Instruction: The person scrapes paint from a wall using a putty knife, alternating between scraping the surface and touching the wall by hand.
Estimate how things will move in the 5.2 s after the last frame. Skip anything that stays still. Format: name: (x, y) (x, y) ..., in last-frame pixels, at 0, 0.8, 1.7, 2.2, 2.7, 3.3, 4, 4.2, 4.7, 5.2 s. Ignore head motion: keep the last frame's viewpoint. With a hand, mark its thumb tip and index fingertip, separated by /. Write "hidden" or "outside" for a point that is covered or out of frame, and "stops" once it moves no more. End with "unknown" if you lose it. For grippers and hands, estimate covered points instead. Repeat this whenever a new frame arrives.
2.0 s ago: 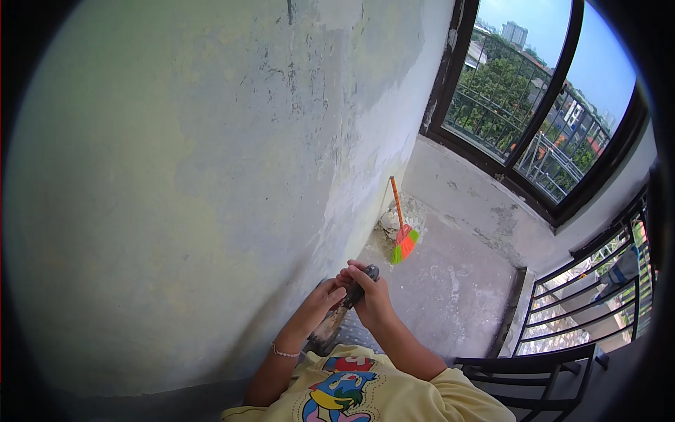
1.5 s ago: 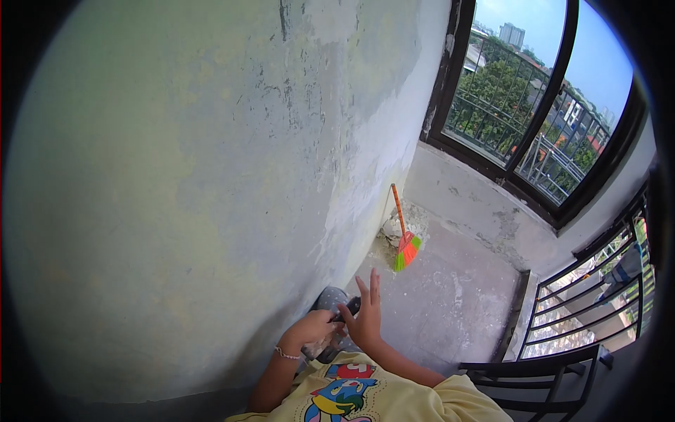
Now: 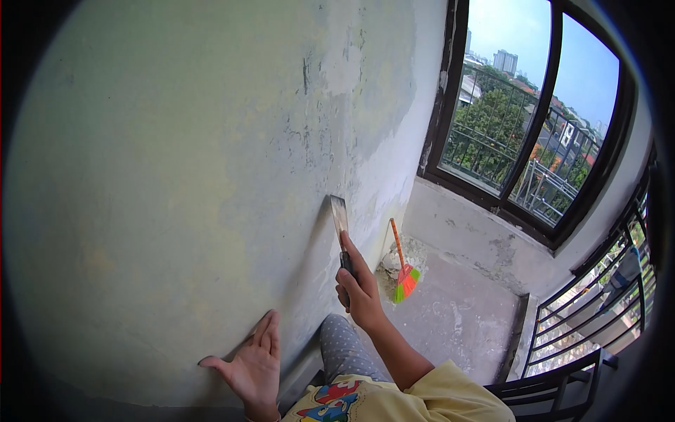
putty knife with black handle: (344, 248) (343, 246) (342, 230) (337, 239) (342, 221) (337, 240) (340, 242) (343, 221) (345, 236) (348, 232)
right hand: (340, 273)/(344, 236) (333, 276)/(342, 235) (335, 262)/(345, 208) (333, 275)/(337, 221) (334, 259)/(346, 202) (328, 274)/(337, 220) (336, 276)/(337, 223) (337, 258)/(341, 202) (344, 271)/(342, 219) (341, 267)/(351, 205)

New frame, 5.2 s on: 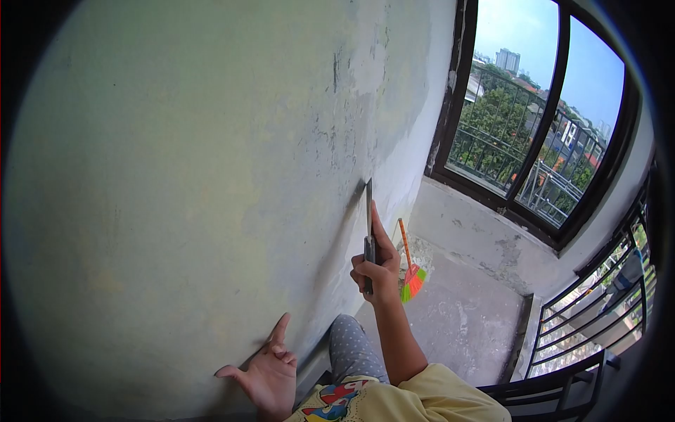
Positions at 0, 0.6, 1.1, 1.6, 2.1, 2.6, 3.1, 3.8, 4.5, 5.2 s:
putty knife with black handle: (369, 236) (360, 241) (361, 236) (371, 207) (365, 267) (364, 265) (366, 266) (385, 290) (347, 342) (402, 311)
left hand: (211, 364)/(277, 322) (210, 367)/(276, 322) (210, 368)/(275, 322) (209, 367)/(274, 324) (210, 369)/(275, 326) (210, 367)/(277, 328) (211, 367)/(276, 328) (212, 364)/(277, 328) (323, 340)/(330, 331) (321, 337)/(333, 327)
right hand: (362, 272)/(371, 208) (357, 275)/(357, 223) (356, 270)/(357, 218) (362, 245)/(369, 188) (357, 303)/(366, 247) (358, 296)/(364, 241) (359, 297)/(362, 240) (391, 327)/(380, 274) (369, 363)/(347, 341) (430, 281)/(413, 277)

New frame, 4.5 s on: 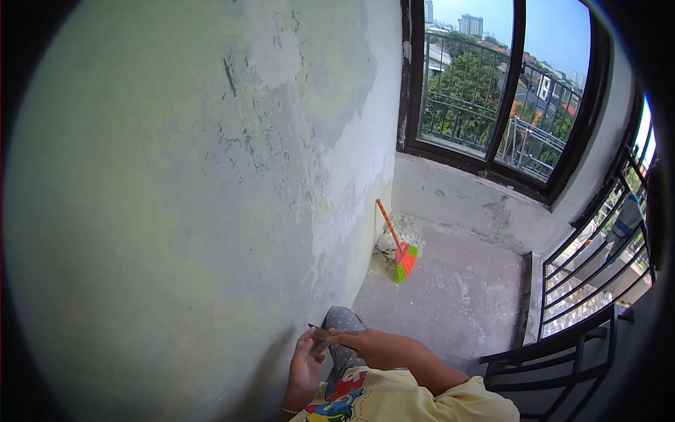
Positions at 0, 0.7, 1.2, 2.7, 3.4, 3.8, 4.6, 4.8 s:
putty knife with black handle: (329, 339) (370, 302) (342, 234) (321, 228) (329, 228) (372, 252) (333, 267) (297, 241)
left hand: (306, 339)/(313, 328) (301, 337)/(313, 324) (281, 345)/(293, 331) (261, 351)/(281, 336) (258, 351)/(281, 335) (258, 351)/(280, 334) (245, 369)/(267, 352) (245, 379)/(258, 360)
right hand: (354, 357)/(325, 338) (395, 267)/(378, 264) (395, 286)/(370, 263) (328, 250)/(341, 247) (338, 248)/(349, 245) (412, 294)/(420, 285) (355, 294)/(372, 285) (305, 249)/(321, 245)

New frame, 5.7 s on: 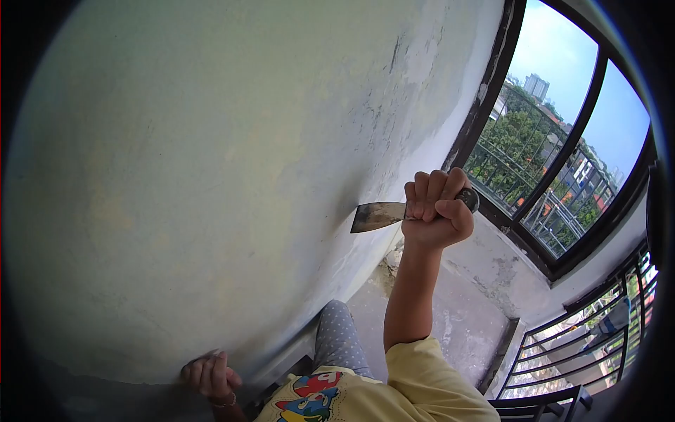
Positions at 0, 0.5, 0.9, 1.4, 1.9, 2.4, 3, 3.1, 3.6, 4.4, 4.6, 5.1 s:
putty knife with black handle: (409, 211) (411, 215) (414, 214) (362, 244) (346, 272) (349, 279) (355, 281) (365, 286) (438, 236) (554, 87) (560, 78) hidden
left hand: (225, 370)/(219, 351) (225, 370)/(220, 352) (226, 369)/(222, 351) (226, 371)/(222, 357) (110, 368)/(65, 350) unknown
right hand: (443, 199)/(447, 204) (444, 207)/(449, 211) (448, 203)/(452, 208) (368, 241)/(384, 241) (354, 267)/(367, 265) (352, 279)/(368, 274) (357, 272)/(376, 267) (366, 275)/(380, 281) (463, 224)/(458, 227) (553, 98)/(553, 87) (556, 89)/(558, 75) unknown

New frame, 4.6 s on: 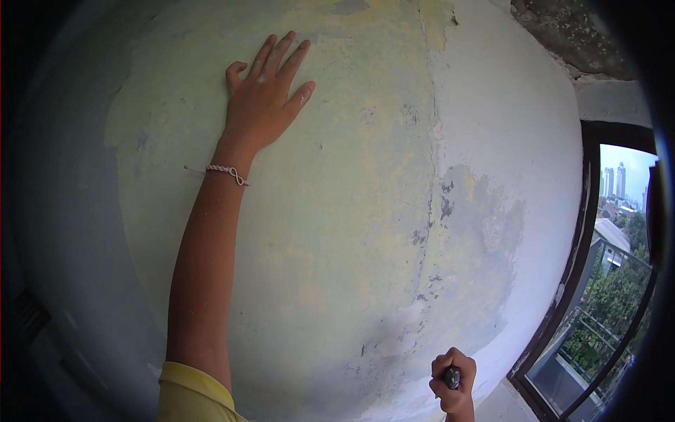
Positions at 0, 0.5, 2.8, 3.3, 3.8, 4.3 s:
putty knife with black handle: (450, 377) (480, 244) (385, 37) (354, 33) (346, 40) (188, 156)
left hand: (304, 83)/(306, 44) (298, 79)/(296, 42) (239, 104)/(228, 86) (232, 111)/(229, 89) (235, 114)/(230, 94) (237, 139)/(218, 121)
right hand: (435, 386)/(441, 377) (550, 207)/(526, 226) (459, 3)/(442, 20) outside/(444, 5) outside (134, 268)/(132, 198)

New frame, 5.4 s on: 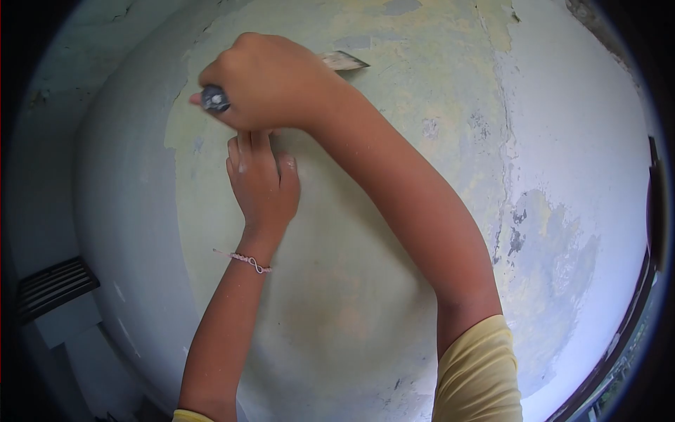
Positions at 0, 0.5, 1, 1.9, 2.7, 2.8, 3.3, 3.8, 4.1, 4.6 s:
putty knife with black handle: (314, 70) (306, 80) (319, 66) (494, 27) (477, 20) (484, 23) (483, 20) (478, 8) stops
left hand: (280, 157)/(271, 128) (280, 157)/(270, 131) (290, 161)/(283, 127) (292, 158)/(290, 112) (308, 174)/(302, 128) (309, 176)/(304, 129) (314, 177)/(306, 133) (318, 176)/(306, 135) (321, 176)/(306, 135) (328, 176)/(314, 138)
right hand: (236, 104)/(239, 102) (235, 119)/(225, 116) (262, 100)/(278, 98) (504, 52)/(506, 24) (472, 40)/(467, 15) (483, 44)/(476, 19) (484, 38)/(478, 20) (480, 26)/(466, 5) (485, 27)/(470, 10) (487, 33)/(468, 21)

